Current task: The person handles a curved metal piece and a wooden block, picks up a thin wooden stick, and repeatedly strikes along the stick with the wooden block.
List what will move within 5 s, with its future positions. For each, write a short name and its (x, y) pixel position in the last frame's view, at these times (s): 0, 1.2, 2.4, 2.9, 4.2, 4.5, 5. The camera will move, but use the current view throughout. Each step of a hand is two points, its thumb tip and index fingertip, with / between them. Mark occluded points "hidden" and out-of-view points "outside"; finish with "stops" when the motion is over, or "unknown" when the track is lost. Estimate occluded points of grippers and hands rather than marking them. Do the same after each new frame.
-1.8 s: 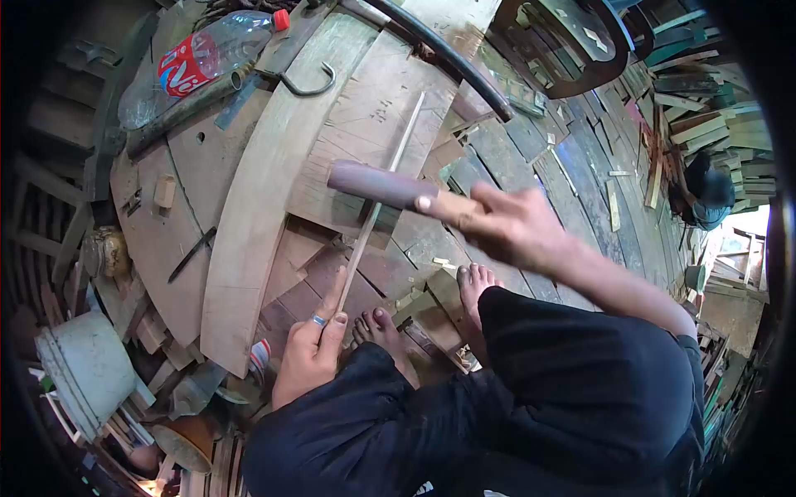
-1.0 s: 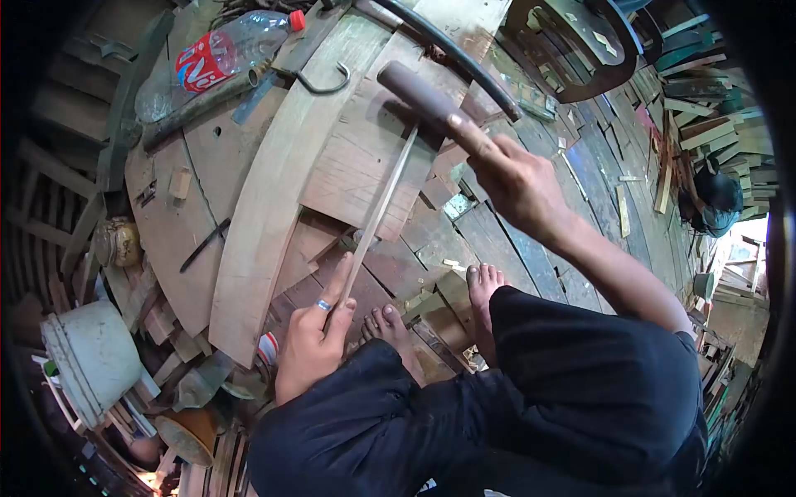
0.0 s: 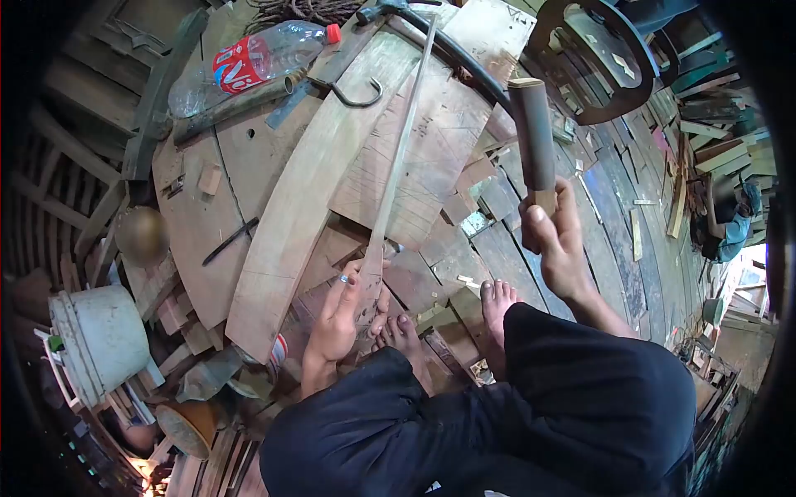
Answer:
long thin wooden stick: (391, 190) (374, 192) (398, 229) (373, 225) (393, 234) (393, 234) (390, 243)
wooden block wrapped in sandpaper: (537, 165) (481, 181) (501, 149) (512, 143) (448, 164) (416, 237) (462, 133)
left hand: (356, 270)/(385, 263) (374, 285)/(385, 264) (352, 335)/(361, 311) (312, 337)/(314, 277) (371, 315)/(363, 315) (370, 314)/(362, 311) (368, 306)/(364, 310)
right hand: (529, 206)/(530, 180) (493, 212)/(486, 227) (519, 161)/(501, 142) (538, 148)/(514, 149) (483, 204)/(454, 164) (489, 247)/(433, 240) (488, 190)/(471, 135)

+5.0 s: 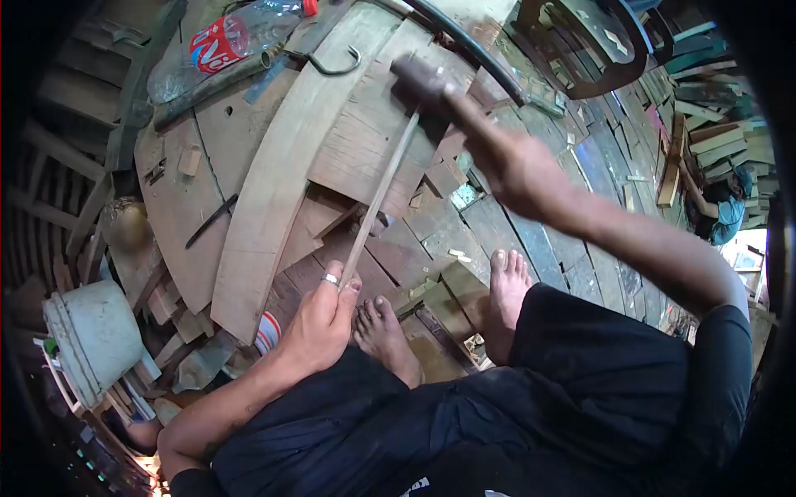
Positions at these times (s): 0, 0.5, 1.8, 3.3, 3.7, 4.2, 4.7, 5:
wooden block wrapped in sandpaper: (444, 96) (399, 202) (400, 203) (436, 78) (396, 175) (443, 72) (403, 199) (403, 203)
right hand: (473, 154)/(453, 98) (475, 210)/(421, 204) (475, 212)/(416, 204) (463, 121)/(453, 72) (452, 195)/(410, 151) (465, 114)/(454, 75) (456, 200)/(415, 159) (456, 200)/(418, 161)

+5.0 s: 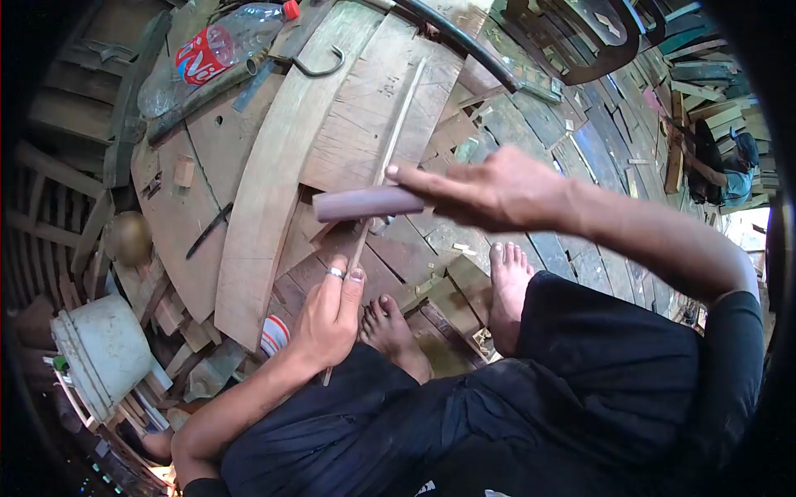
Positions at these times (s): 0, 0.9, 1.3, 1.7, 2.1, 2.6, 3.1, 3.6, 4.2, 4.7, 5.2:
long thin wooden stick: (367, 219) (367, 214) (369, 213) (367, 211) (366, 210) (364, 222) (364, 214) (364, 214) (366, 204) (365, 200) (366, 194)
wooden block wrapped in sandpaper: (396, 200) (397, 157) (390, 181) (434, 68) (434, 64) (381, 205) (442, 69) (395, 193) (383, 209) (444, 70) (386, 207)
right hand: (451, 194)/(408, 157) (453, 178)/(411, 140) (450, 180)/(407, 149) (457, 125)/(427, 75) (463, 102)/(446, 48) (443, 198)/(393, 163) (474, 104)/(451, 53) (468, 189)/(418, 168) (453, 200)/(402, 165) (473, 102)/(458, 46) (448, 207)/(397, 168)

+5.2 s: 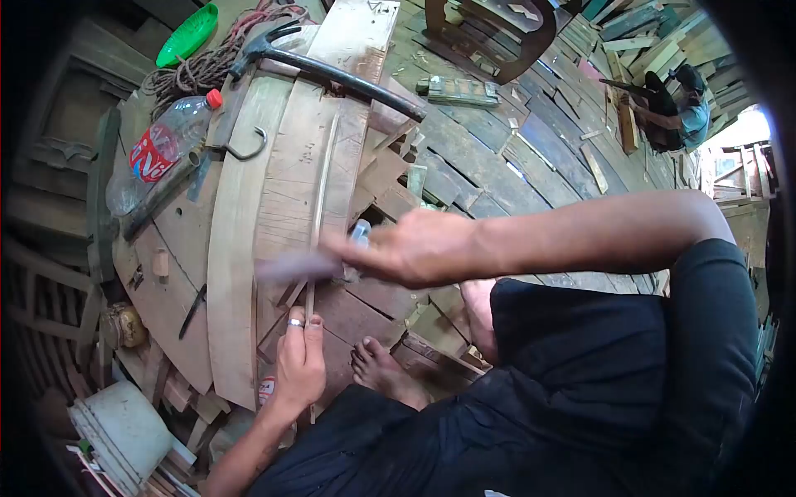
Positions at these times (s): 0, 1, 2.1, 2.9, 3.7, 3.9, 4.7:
wooden block wrapped in sandpaper: (326, 265) (333, 200) (325, 284) (335, 157) (352, 283) (357, 308) (328, 196)
left hand: (313, 318)/(314, 326) (315, 317)/(319, 324) (311, 317)/(316, 324) (304, 312)/(311, 320) (324, 321)/(316, 313) (329, 324)/(327, 310) (314, 322)/(316, 327)
right hand: (383, 249)/(325, 229) (382, 218)/(345, 179) (383, 252)/(322, 247) (374, 184)/(345, 137) (410, 289)/(356, 251) (415, 309)/(355, 281) (381, 215)/(315, 195)

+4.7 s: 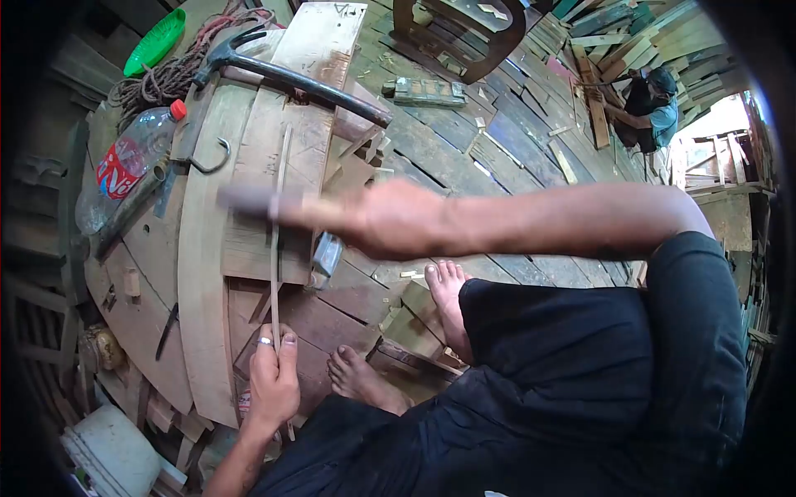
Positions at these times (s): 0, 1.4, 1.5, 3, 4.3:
wooden block wrapped in sandpaper: (294, 209) (295, 254) (308, 299) (305, 141) (296, 171)
right hand: (347, 225)/(280, 209) (362, 231)/(303, 226) (371, 255)/(315, 273) (332, 174)/(319, 136) (347, 194)/(348, 171)

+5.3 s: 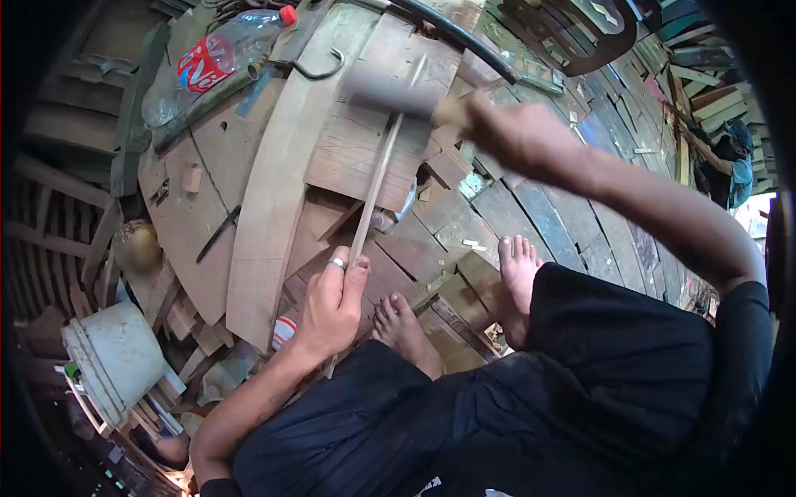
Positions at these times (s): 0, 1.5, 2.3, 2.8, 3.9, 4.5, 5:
wooden block wrapped in sandpaper: (423, 102) (403, 167) (451, 60) (404, 210) (453, 61) (424, 93) (392, 188)
left hand: (360, 258)/(360, 274) (361, 256)/(357, 268) (360, 258)/(355, 266) (362, 261)/(361, 267) (364, 254)/(356, 257) stops
right hand: (472, 135)/(478, 111) (463, 184)/(466, 162) (482, 101)/(492, 79) (470, 201)/(470, 182) (485, 101)/(496, 82) (461, 124)/(470, 99) (456, 194)/(456, 173)

